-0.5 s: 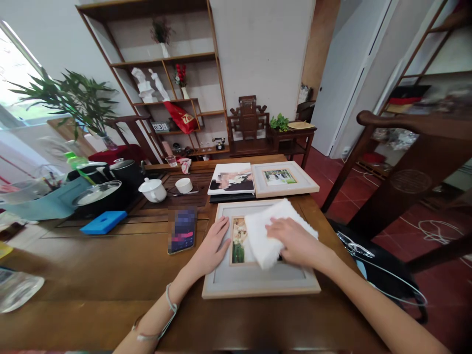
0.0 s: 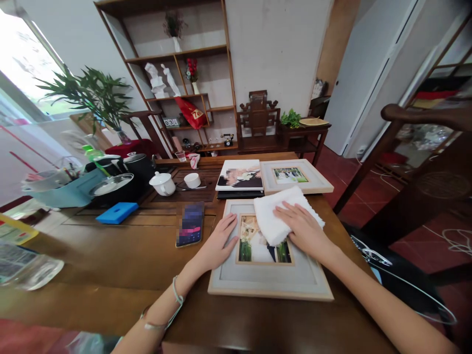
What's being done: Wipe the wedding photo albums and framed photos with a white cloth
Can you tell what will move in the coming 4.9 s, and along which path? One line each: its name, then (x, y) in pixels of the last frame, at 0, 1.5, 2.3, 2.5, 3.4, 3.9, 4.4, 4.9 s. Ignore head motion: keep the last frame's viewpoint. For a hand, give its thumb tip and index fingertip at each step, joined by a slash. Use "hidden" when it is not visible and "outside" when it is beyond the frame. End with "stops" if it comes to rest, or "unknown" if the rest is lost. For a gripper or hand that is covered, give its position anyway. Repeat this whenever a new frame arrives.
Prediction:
white cloth: (285, 214) (293, 210) (265, 249) (256, 262) (300, 261) (298, 224) (271, 250) (295, 206)
left hand: (238, 237)/(241, 219) (237, 238)/(242, 220) (233, 231)/(242, 222) (231, 228)/(241, 224) (237, 235)/(242, 224) stops
right hand: (294, 229)/(274, 213) (291, 227)/(275, 210) (261, 272)/(246, 247) (245, 289)/(234, 259) (299, 276)/(288, 278) (299, 234)/(282, 225) (287, 259)/(258, 249) (293, 219)/(277, 203)

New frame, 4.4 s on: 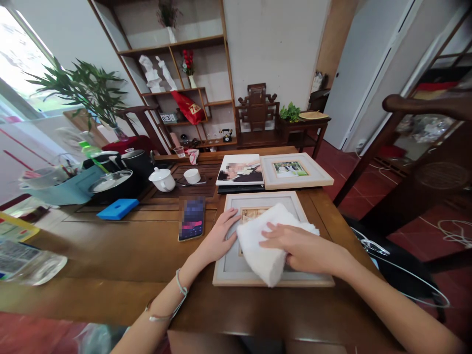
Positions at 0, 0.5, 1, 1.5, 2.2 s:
white cloth: (273, 241) (295, 199) (294, 209) (271, 221) (273, 224)
right hand: (288, 249)/(260, 241) (293, 211)/(277, 196) (309, 221)/(280, 218) (281, 235)/(256, 229) (280, 230)/(258, 230)

